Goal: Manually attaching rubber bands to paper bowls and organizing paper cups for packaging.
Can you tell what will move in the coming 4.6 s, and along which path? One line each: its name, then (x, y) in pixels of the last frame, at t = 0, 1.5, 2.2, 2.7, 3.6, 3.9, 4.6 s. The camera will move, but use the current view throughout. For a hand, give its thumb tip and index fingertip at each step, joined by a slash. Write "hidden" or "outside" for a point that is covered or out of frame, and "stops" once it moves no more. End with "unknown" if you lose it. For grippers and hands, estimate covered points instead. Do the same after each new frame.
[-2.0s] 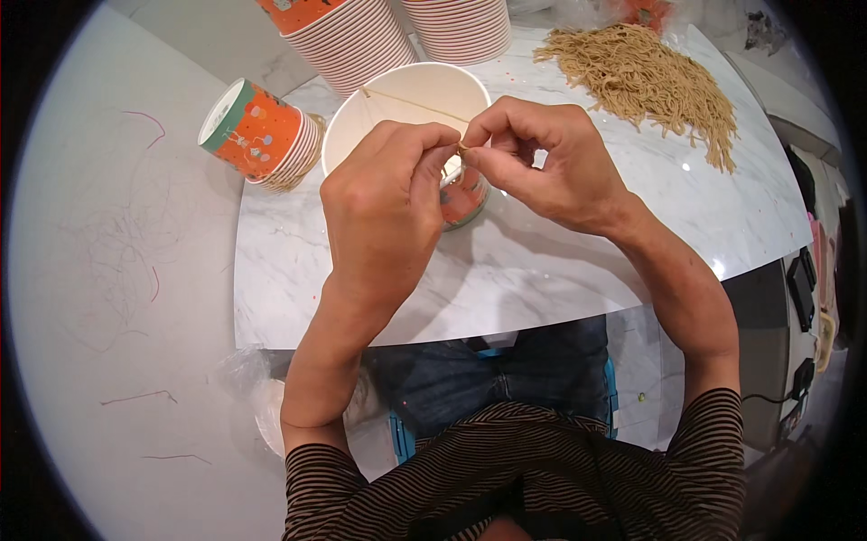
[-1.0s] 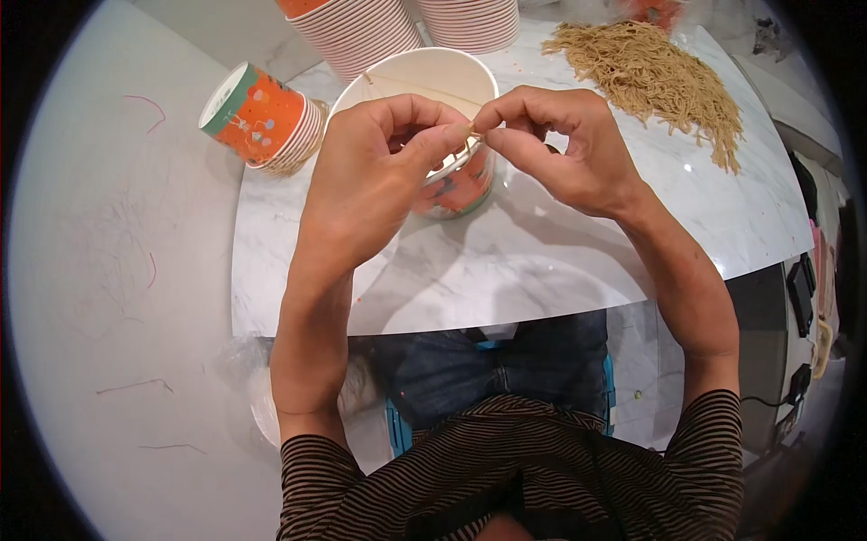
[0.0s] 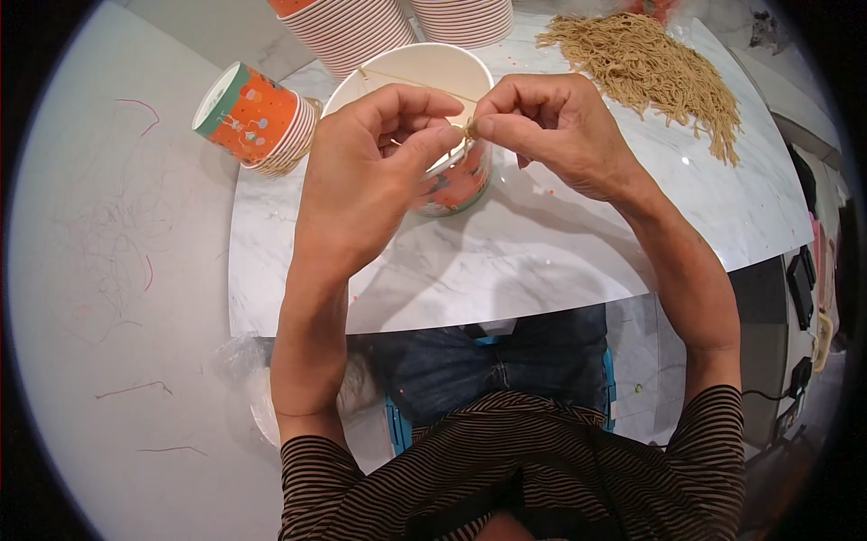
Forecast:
orange paper bowl with green band: (417, 124) (420, 118) (426, 116) (429, 116) (417, 112) (415, 115) (431, 111)
tan string: (467, 100) (487, 90) (492, 82) (485, 81) (515, 130) (513, 105) (532, 91)
left hand: (452, 127)/(452, 116) (461, 127)/(464, 105) (473, 118)/(481, 129) (485, 130)/(484, 136) (485, 140)/(474, 141) (480, 152)/(469, 155) (483, 161)/(481, 154)
right hand: (482, 126)/(477, 135) (509, 83)/(499, 97) (514, 69)/(493, 79) (504, 87)/(496, 93) (530, 126)/(532, 120) (536, 93)/(536, 87) (532, 152)/(517, 139)

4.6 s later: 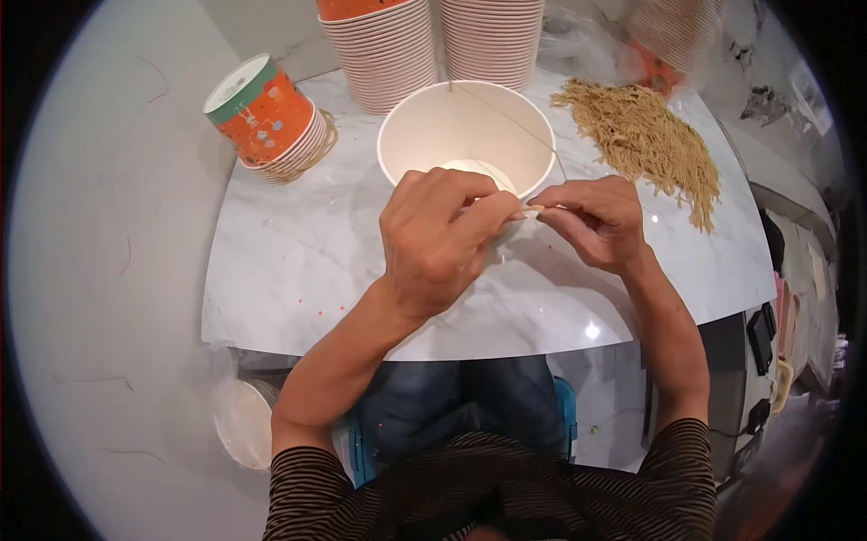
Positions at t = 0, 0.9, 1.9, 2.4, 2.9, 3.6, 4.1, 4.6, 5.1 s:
orange paper bowl with green band: (466, 160) (445, 143) (441, 141) (438, 140) (444, 138) (439, 143) (455, 147) (457, 161) (453, 179)
tan string: (557, 158) (531, 164) (521, 160) (516, 162) (521, 161) (543, 132) (523, 190) (495, 168) (483, 167)
left hand: (503, 214)/(506, 209) (477, 201)/(488, 185) (456, 198)/(471, 164) (448, 198)/(473, 173) (451, 194)/(477, 171) (461, 204)/(479, 193) (459, 212)/(475, 208) (409, 164)/(397, 141) (400, 151)/(396, 135)
right hand: (542, 211)/(533, 198) (541, 209)/(538, 204) (515, 246)/(500, 234) (528, 230)/(486, 188) (528, 231)/(483, 186) (548, 181)/(549, 172) (540, 195)/(543, 187) (533, 208)/(540, 176) (528, 219)/(542, 186)

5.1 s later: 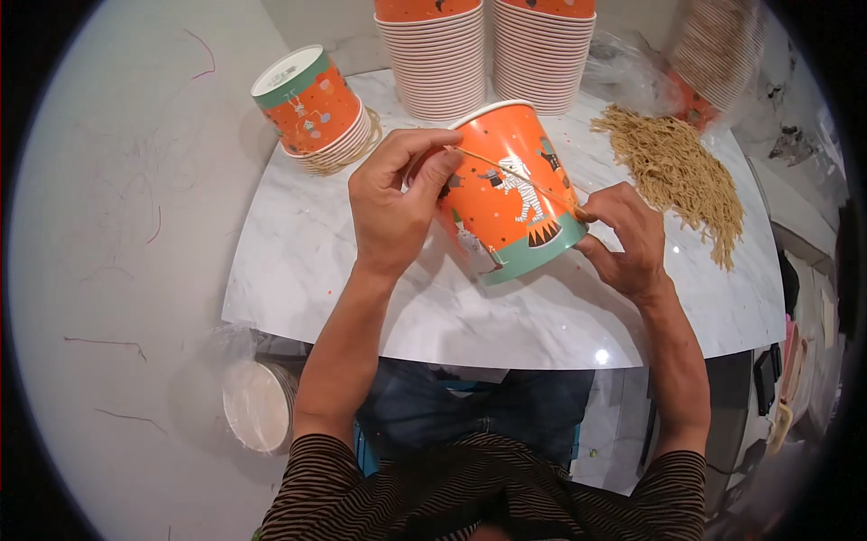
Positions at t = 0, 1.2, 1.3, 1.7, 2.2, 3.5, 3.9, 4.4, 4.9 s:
orange paper bowl with green band: (501, 192) (525, 164) (520, 151) (376, 75) (275, 77) (297, 110) (302, 105) (308, 99) (308, 99)
tan string: (531, 184) hidden hidden hidden (320, 88) hidden hidden hidden hidden
left hand: (455, 159)/(452, 143) (346, 97)/(341, 70) (305, 88)/(305, 63) (287, 101)/(280, 81) (230, 101)/(245, 91) (288, 137)/(288, 127) (291, 143)/(292, 130) (292, 148)/(285, 141) (471, 168)/(461, 147)
right hand: (565, 239)/(583, 209) (615, 166)/(611, 160) (611, 149)/(603, 145) (490, 10)/(489, 18) outside/(332, 4) (324, 40)/(335, 50) (339, 43)/(347, 55) (408, 137)/(406, 123) (545, 227)/(540, 221)

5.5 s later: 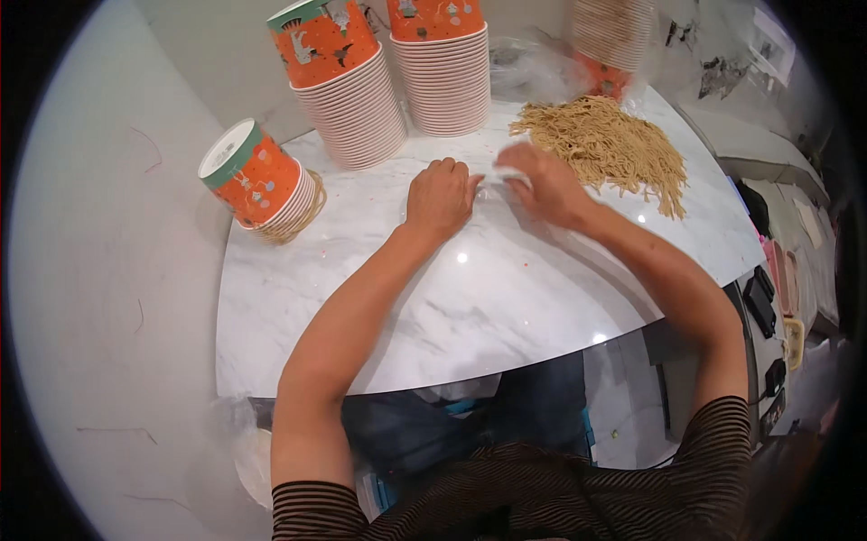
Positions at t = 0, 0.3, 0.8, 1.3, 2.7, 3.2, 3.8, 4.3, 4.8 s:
orange paper bowl with green band: (435, 18) (435, 18) (429, 21) (438, 13) (458, 189) (447, 178) (462, 177) (448, 175) (445, 182)
left hand: (476, 182)/(460, 181) (471, 142)/(456, 129) (449, 72)/(443, 46) (449, 76)/(446, 47) (406, 244)/(418, 235) (453, 228)/(460, 212) (473, 225)/(476, 216) (468, 221)/(477, 200) (545, 287)/(550, 273)
right hand: (512, 181)/(501, 166) (478, 25)/(475, 0) outside outside (539, 161)/(530, 134) (501, 214)/(494, 204) (510, 215)/(501, 195) (589, 128)/(589, 126) (569, 164)/(580, 173)

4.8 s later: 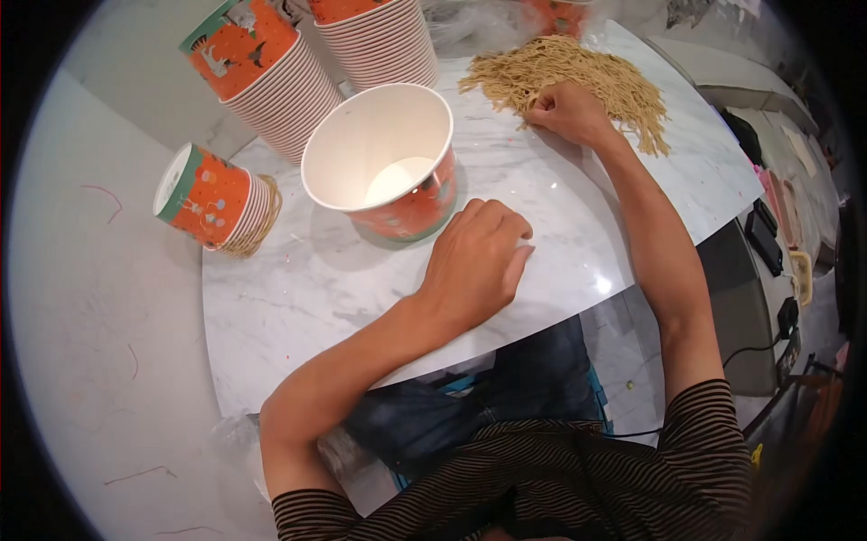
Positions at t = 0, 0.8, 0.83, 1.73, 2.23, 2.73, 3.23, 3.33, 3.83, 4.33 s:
tan string: hidden (523, 123) (524, 124) (532, 115) (532, 112) (554, 123) (526, 155) (526, 155) (536, 159) (540, 347)
left hand: (520, 253)/(522, 238) (523, 154)/(515, 141) (526, 153)/(517, 140) (520, 105)/(519, 104) (521, 104)/(518, 105) (546, 133)/(542, 137) (512, 193)/(510, 197) (511, 190)/(510, 194) (519, 203)/(515, 210) (463, 447)/(460, 448)
right hand: (533, 112)/(547, 119) (531, 110)/(541, 120) (533, 110)/(543, 120) (537, 106)/(543, 117) (540, 97)/(538, 87) (542, 96)/(538, 87) (545, 92)/(541, 83) (548, 93)/(540, 81) (543, 102)/(530, 95) (549, 85)/(534, 77)

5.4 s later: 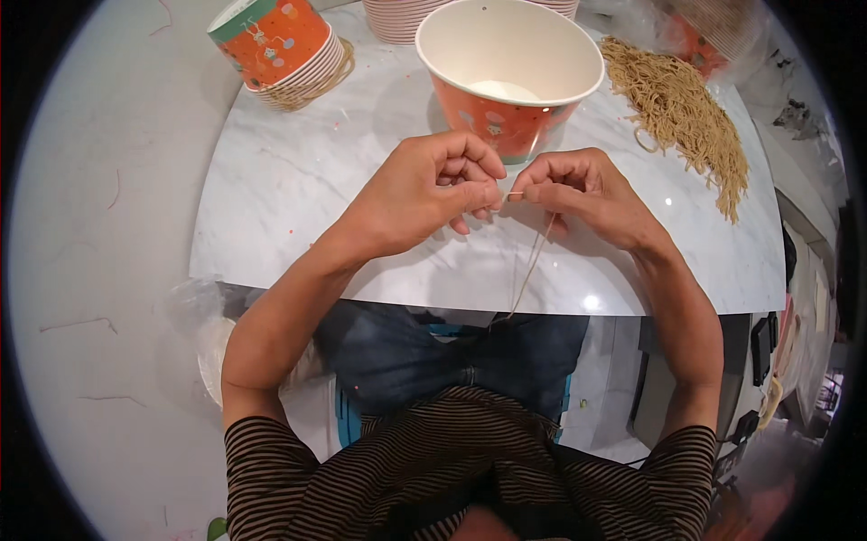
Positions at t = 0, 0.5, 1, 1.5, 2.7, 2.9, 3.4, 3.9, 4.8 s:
orange paper bowl with green band: (508, 76) (508, 76) (502, 76) (506, 73) (505, 76) (500, 74) (470, 88) (469, 88) (480, 88)
tan string: (538, 248) (557, 252) (544, 238) (553, 238) (560, 232) stops
left hand: (494, 192)/(497, 179) (441, 136)/(436, 101) (512, 131)/(534, 86) (511, 146)/(545, 123) (499, 137)/(509, 121) (495, 127)/(511, 88) (517, 144)/(527, 94) (519, 145)/(527, 94) (529, 147)/(536, 97)
right hand: (526, 190)/(516, 202) (526, 185)/(520, 192) (557, 157)/(553, 159) (558, 157)/(557, 162) (561, 163)/(564, 163) (562, 152)/(565, 155) stops

